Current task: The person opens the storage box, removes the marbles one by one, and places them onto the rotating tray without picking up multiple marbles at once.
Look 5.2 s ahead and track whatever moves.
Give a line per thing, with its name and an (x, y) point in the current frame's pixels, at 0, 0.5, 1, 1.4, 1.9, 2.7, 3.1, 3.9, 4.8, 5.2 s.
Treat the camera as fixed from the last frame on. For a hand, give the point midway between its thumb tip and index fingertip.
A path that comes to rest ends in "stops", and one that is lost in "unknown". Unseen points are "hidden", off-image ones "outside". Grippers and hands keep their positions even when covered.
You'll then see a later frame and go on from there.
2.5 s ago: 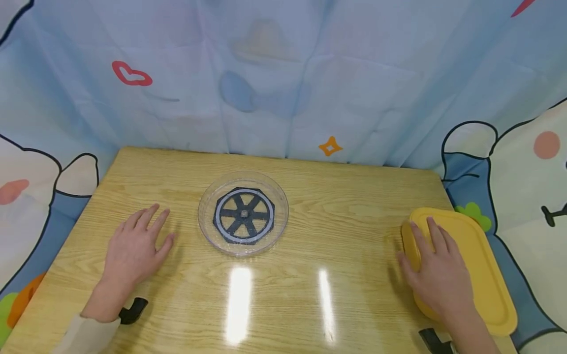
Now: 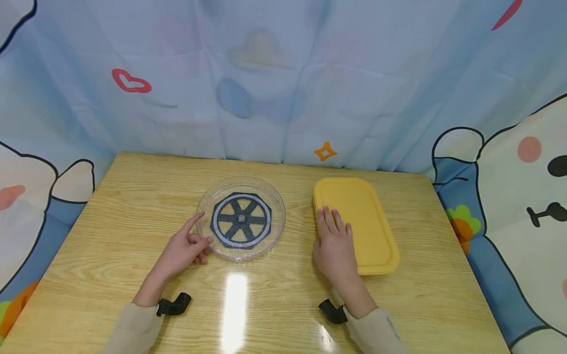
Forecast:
yellow box lid: (355, 224) (355, 224) (355, 223) (355, 223) (362, 217) (423, 220) (431, 233) (419, 241) (411, 243) (411, 243)
right hand: (334, 221) (336, 233) (339, 240) (337, 238) (352, 226) (471, 225) (487, 239) (463, 252) (455, 227) (408, 202)

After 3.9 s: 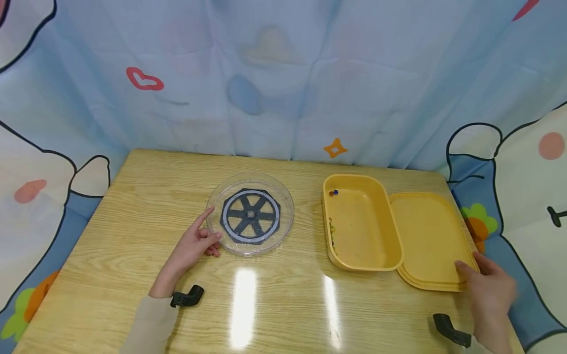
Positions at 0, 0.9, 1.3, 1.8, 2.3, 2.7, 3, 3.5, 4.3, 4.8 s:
clear greenish marble: (330, 219) (330, 219) (330, 219) (330, 219) (330, 219) (330, 219) (331, 220) (331, 219) (332, 195) (295, 194)
right hand: (478, 253) (469, 226) (420, 200) (368, 194) (349, 208) (345, 217) (344, 217) (345, 217) (345, 194) (311, 194)

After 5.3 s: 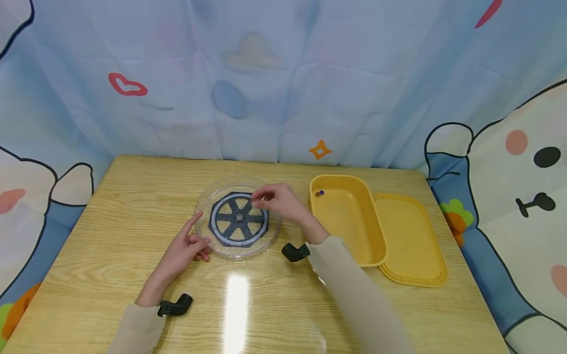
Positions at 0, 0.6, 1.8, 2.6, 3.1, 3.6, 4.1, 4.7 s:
blue marble: (322, 193) (322, 193) (322, 193) (322, 193) (325, 195) (328, 187) (320, 178) (274, 191)
clear greenish marble: (253, 203) (245, 216) stops
right hand: (269, 201) (265, 200) (334, 178) (336, 192) (338, 193) (342, 187) (332, 179) (289, 192)

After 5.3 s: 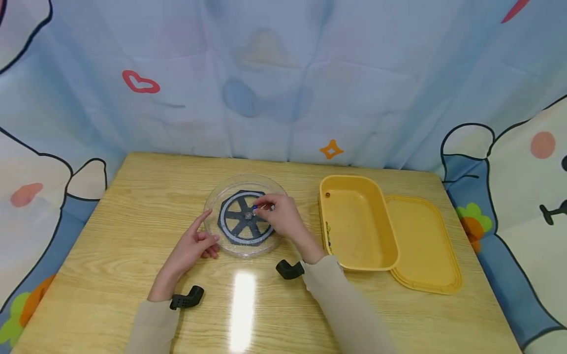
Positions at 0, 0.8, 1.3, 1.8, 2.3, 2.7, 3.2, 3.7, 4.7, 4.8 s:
blue marble: (255, 207) (237, 255) stops
reddish-brown marble: (328, 195) (328, 195) (328, 195) (328, 195) (328, 195) (327, 195) (327, 196) (331, 184) (273, 199) (265, 204)
right hand: (270, 207) (275, 205) (309, 182) (348, 175) (345, 188) (342, 194) (341, 195) (344, 186) (288, 200) (280, 206)

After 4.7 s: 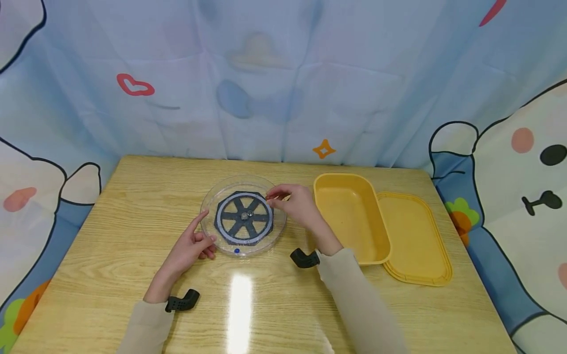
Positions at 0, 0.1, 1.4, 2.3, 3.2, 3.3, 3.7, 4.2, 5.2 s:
reddish-brown marble: (268, 199) (261, 203) hidden (216, 236) stops
clear greenish marble: hidden hidden hidden (324, 226) (324, 223) (323, 223) (323, 222) (321, 211) (267, 199)
right hand: (283, 199) (276, 205) (313, 189) (338, 214) (336, 222) (336, 222) (336, 220) (336, 210) (282, 199)

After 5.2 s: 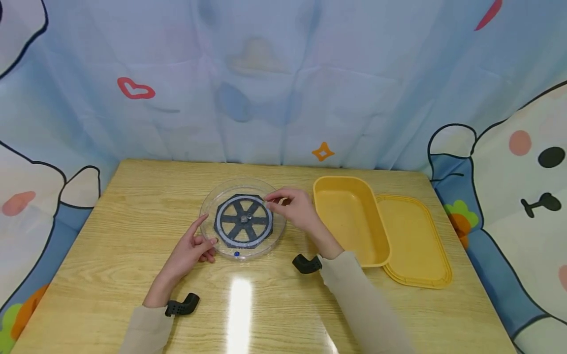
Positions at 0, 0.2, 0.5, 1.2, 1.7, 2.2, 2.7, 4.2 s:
clear greenish marble: (267, 202) (255, 206) (248, 211) (249, 222) (249, 230) stops
clear greenish marble: hidden hidden (323, 233) (323, 233) (323, 233) (323, 233) (324, 233) (314, 198)
right hand: (282, 201) (271, 206) (266, 210) (304, 194) (346, 202) (341, 227) (338, 230) (326, 198)

